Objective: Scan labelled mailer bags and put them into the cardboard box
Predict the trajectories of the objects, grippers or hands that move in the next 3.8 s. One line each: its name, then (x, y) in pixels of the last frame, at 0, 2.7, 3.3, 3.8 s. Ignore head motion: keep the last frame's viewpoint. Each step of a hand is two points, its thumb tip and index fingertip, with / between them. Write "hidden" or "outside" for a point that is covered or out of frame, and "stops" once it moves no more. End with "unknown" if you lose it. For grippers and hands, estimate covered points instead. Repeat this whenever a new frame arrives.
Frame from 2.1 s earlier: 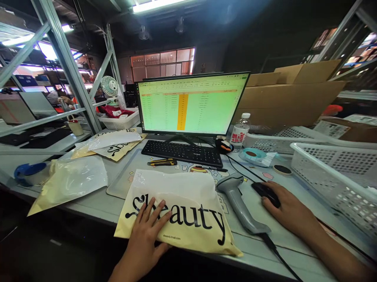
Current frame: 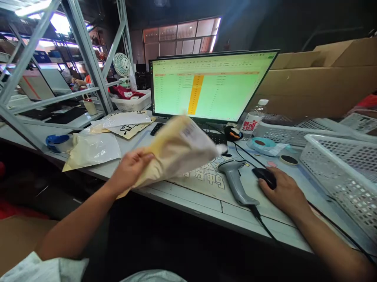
white and yellow mailer bag: (176, 153) (178, 171) stops
white and yellow mailer bag: (93, 150) (93, 150) (93, 150) (79, 138)
grey barcode scanner: (236, 182) hidden (233, 167) (237, 173)
left hand: (156, 160)/(155, 162) (185, 217)/(178, 191) (118, 166)/(117, 153) (74, 146)/(76, 142)

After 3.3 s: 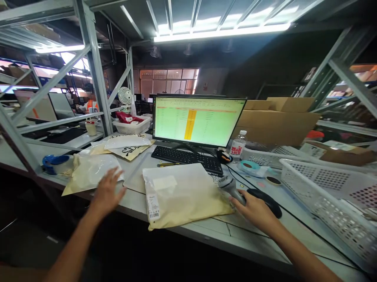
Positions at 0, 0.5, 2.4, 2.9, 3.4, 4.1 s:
white and yellow mailer bag: (91, 172) (89, 158) (192, 187) (187, 185) (187, 190) (188, 191)
grey barcode scanner: (232, 189) (235, 195) hidden (241, 206) (235, 199) (225, 242)
left hand: (123, 188)/(123, 174) (84, 167)/(84, 163) (162, 174)/(160, 176) (160, 172)/(161, 174) (160, 172)/(160, 172) (164, 174)/(161, 177)
right hand: (229, 196)/(232, 193) (236, 195)/(240, 187) unknown

